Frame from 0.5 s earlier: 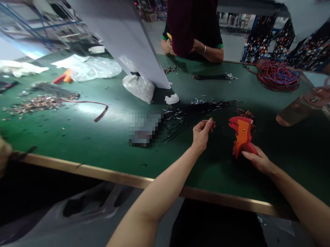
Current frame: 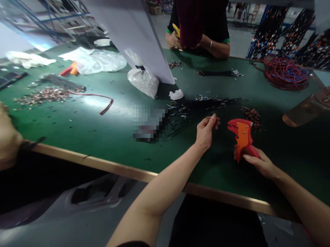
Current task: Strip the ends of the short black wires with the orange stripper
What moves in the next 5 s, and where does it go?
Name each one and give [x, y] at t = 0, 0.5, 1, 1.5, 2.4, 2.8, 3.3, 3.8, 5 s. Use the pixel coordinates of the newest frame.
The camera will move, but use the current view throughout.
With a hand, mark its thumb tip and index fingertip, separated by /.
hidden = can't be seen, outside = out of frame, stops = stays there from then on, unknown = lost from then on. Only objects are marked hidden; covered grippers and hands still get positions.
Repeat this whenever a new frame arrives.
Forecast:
short black wire: [211, 119] [214, 120] [216, 121] [214, 120] [218, 123] [218, 124] [217, 122] [216, 120] [214, 118]
left hand: [216, 113]/[217, 121] [220, 115]/[220, 123] [222, 117]/[222, 124] [220, 116]/[219, 122] [224, 118]/[223, 124] [228, 121]/[227, 127] [225, 118]/[223, 124] stops
right hand: [243, 156]/[236, 153] [242, 154]/[237, 154] [244, 151]/[244, 154] [246, 158]/[237, 153] [244, 155]/[240, 156] [243, 152]/[244, 157] [246, 164]/[237, 152] [237, 150]/[235, 148] [231, 149]/[232, 151]

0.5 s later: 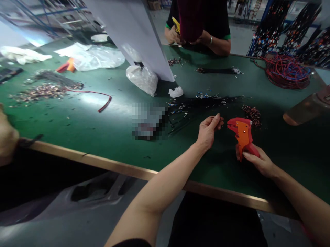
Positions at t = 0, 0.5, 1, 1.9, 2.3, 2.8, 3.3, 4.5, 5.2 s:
left hand: [221, 113]/[220, 121] [223, 115]/[222, 122] [220, 114]/[220, 120] [225, 116]/[224, 122] [229, 119]/[228, 125] [225, 116]/[224, 122] stops
right hand: [243, 152]/[238, 152] [244, 149]/[244, 153] [247, 156]/[238, 151] [244, 153]/[241, 155] [244, 151]/[244, 155] [246, 163]/[237, 151] [237, 148]/[236, 147] [232, 148]/[232, 149] [229, 145]/[231, 149]

